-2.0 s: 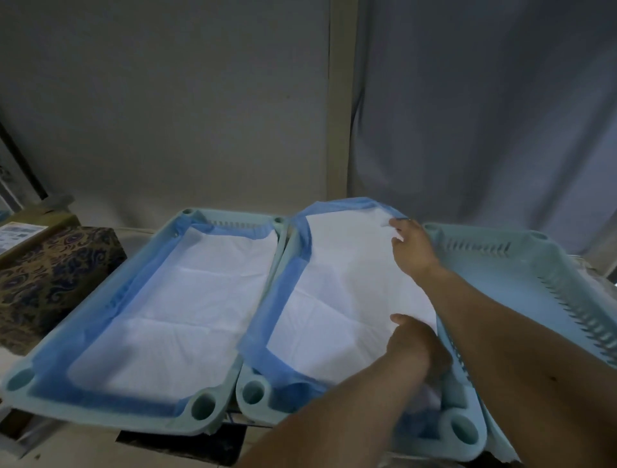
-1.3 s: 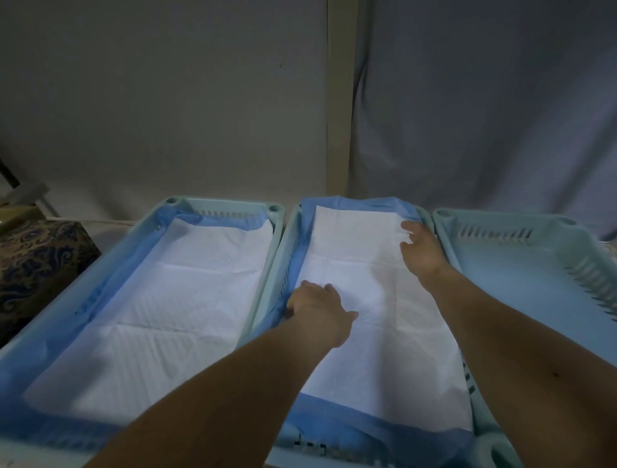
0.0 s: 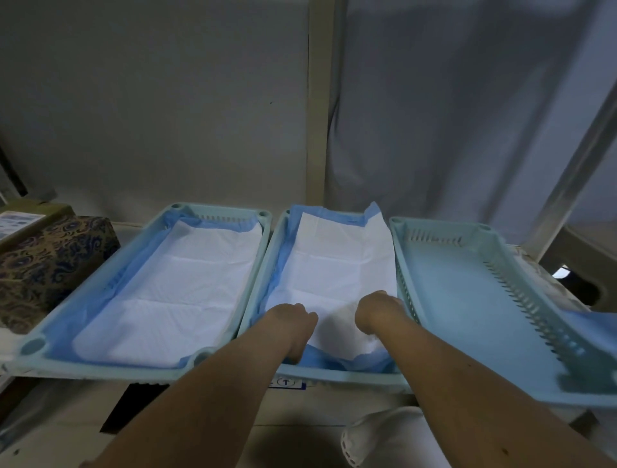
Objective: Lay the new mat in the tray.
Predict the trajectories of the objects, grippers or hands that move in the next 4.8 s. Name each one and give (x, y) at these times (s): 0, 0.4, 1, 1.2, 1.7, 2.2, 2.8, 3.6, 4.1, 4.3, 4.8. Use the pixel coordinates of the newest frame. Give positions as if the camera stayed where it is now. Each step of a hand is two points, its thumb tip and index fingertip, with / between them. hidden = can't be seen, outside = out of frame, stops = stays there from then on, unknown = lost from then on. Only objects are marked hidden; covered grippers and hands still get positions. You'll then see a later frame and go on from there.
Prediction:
white pad with blue border: (333, 278) (334, 279) (333, 267) (332, 265) (331, 285) (336, 282) (340, 290) (335, 294) stops
left hand: (289, 347)/(303, 325) (295, 317)/(297, 315) (296, 306)/(307, 283) (308, 308)/(314, 291) (332, 355)/(307, 341) (312, 293)/(310, 281) (321, 250)/(311, 229) (333, 243)/(327, 226) (324, 243)/(308, 231) (317, 242)/(299, 238) (321, 245)/(310, 231)
right hand: (373, 318)/(375, 309) (371, 313)/(376, 310) (377, 300)/(384, 292) (385, 294)/(389, 287) (390, 325)/(383, 321) (377, 292)/(374, 291) (364, 235)/(363, 234) (337, 240)/(348, 235) (351, 245)/(363, 243) (350, 247)/(370, 239) (340, 247)/(363, 240)

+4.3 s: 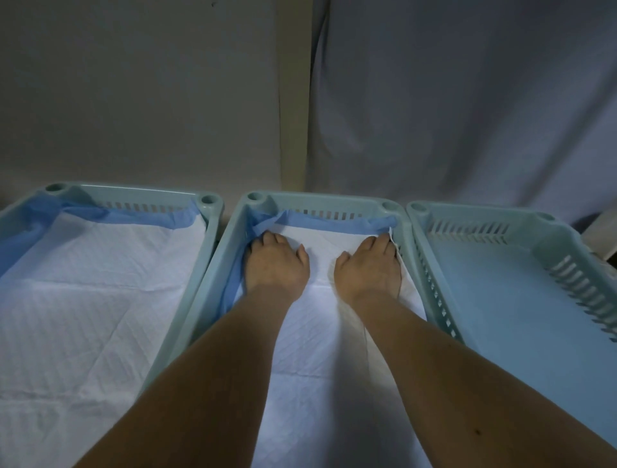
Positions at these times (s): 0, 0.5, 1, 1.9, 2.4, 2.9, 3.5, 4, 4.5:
white pad with blue border: (328, 328) (326, 325) (324, 337) (326, 338) (331, 350) (335, 372) (337, 389) (330, 371) (330, 348)
left hand: (298, 244)/(270, 236) (305, 248)/(288, 224) (309, 301)/(283, 266) (317, 362)/(280, 314) outside/(296, 364) outside outside outside/(272, 441) (321, 377)/(296, 330)
right hand: (350, 250)/(380, 236) (335, 251)/(368, 236) (340, 290)/(373, 272) (342, 353)/(375, 317) outside/(375, 396) outside outside (401, 458)/(393, 416) (377, 359)/(392, 325)

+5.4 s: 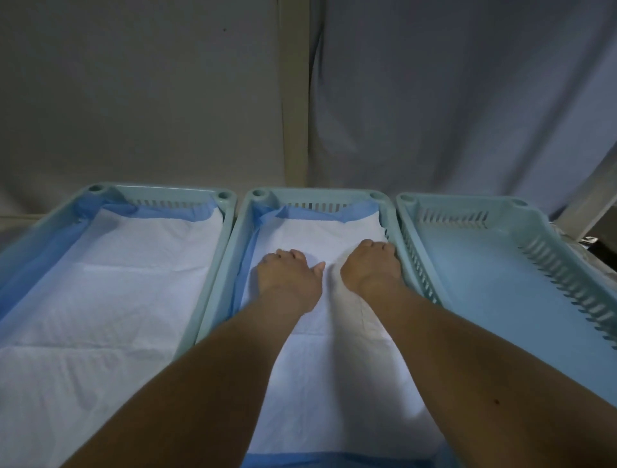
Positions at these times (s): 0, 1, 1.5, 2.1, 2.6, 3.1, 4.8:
white pad with blue border: (328, 299) (321, 298) (326, 316) stops
left hand: (320, 261)/(289, 252) (313, 256)/(303, 230) (358, 272)/(360, 255) outside outside outside unknown
right hand: (356, 260)/(372, 249) (332, 240)/(351, 227) (384, 266)/(374, 271) outside outside outside outside

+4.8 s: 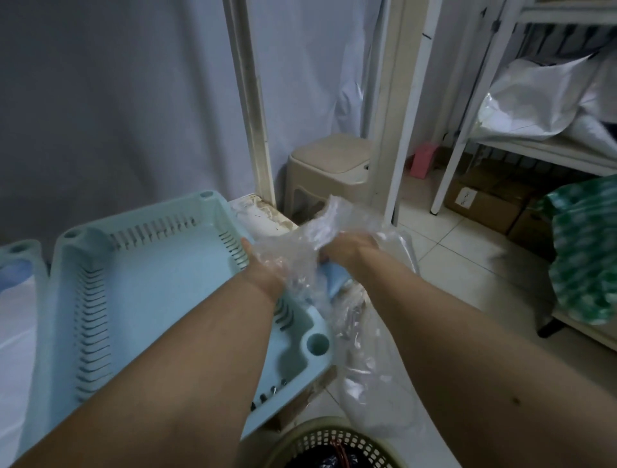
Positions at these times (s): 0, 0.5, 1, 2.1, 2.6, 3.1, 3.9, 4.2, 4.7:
white pad with blue border: (328, 272) (342, 263) (358, 254) (361, 179) (325, 252) (332, 236) (111, 202) (58, 240) outside
clear plastic bag: (352, 314) (322, 294) (289, 272) (292, 177) (310, 205) (328, 233) stops

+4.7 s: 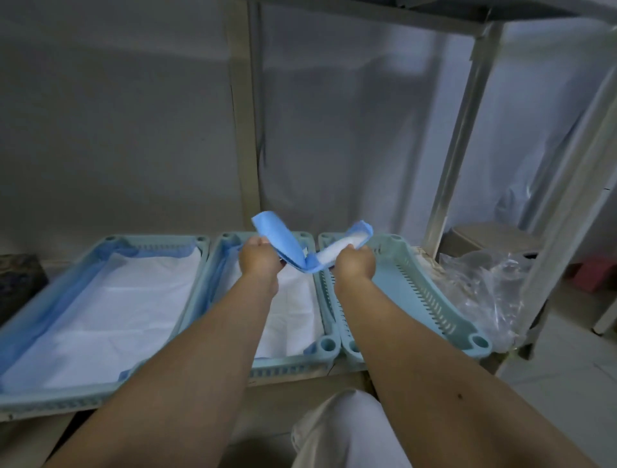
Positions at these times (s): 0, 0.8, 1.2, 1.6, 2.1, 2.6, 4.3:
white pad with blue border: (308, 259) (307, 257) (309, 270) (294, 300) (283, 314) (268, 314) (253, 278)
left hand: (266, 244)/(272, 235) (295, 263)/(282, 278) (257, 268)/(251, 254) (194, 287)/(198, 287) (216, 282)/(227, 272) (212, 259)/(213, 256) (175, 244)/(169, 264)
right hand: (345, 249)/(347, 248) (322, 264)/(317, 258) (339, 273)/(341, 257) (379, 283)/(386, 285) (244, 281)/(248, 264) (236, 269)/(249, 270) (293, 237)/(295, 241)

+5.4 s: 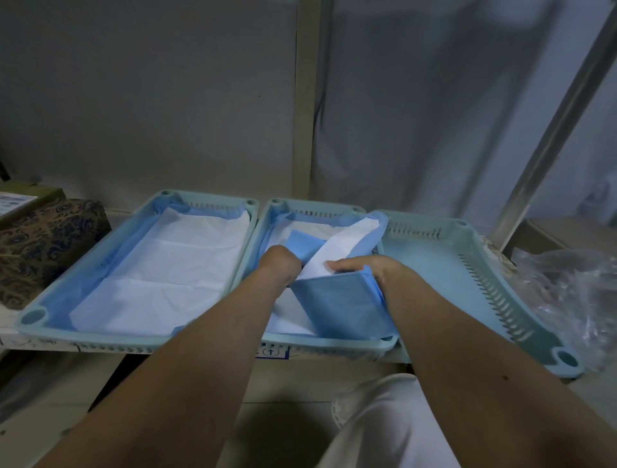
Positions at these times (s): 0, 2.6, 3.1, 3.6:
white pad with blue border: (337, 280) (316, 284) (320, 281) (327, 277)
left hand: (291, 263)/(292, 260) (209, 228)/(221, 224) (237, 207)/(223, 229) (266, 243)/(232, 216)
right hand: (327, 266)/(335, 281) (384, 236)/(382, 204) (294, 266)/(306, 229) (304, 284)/(302, 274)

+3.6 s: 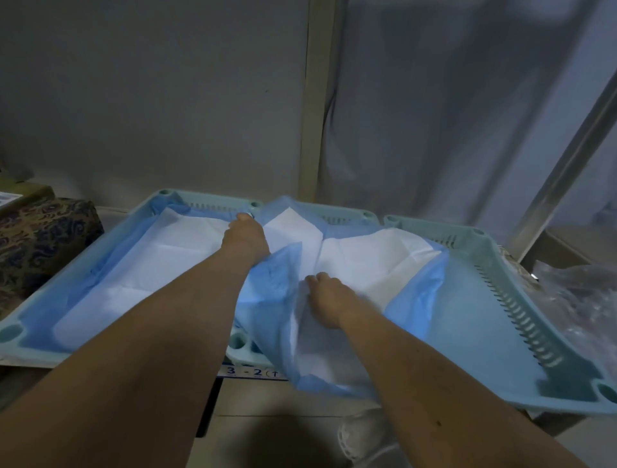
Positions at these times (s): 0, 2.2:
white pad with blue border: (337, 290) (313, 313)
left hand: (271, 250)/(236, 220) (183, 283)/(180, 293)
right hand: (312, 296)/(310, 285) (425, 310)/(448, 290)

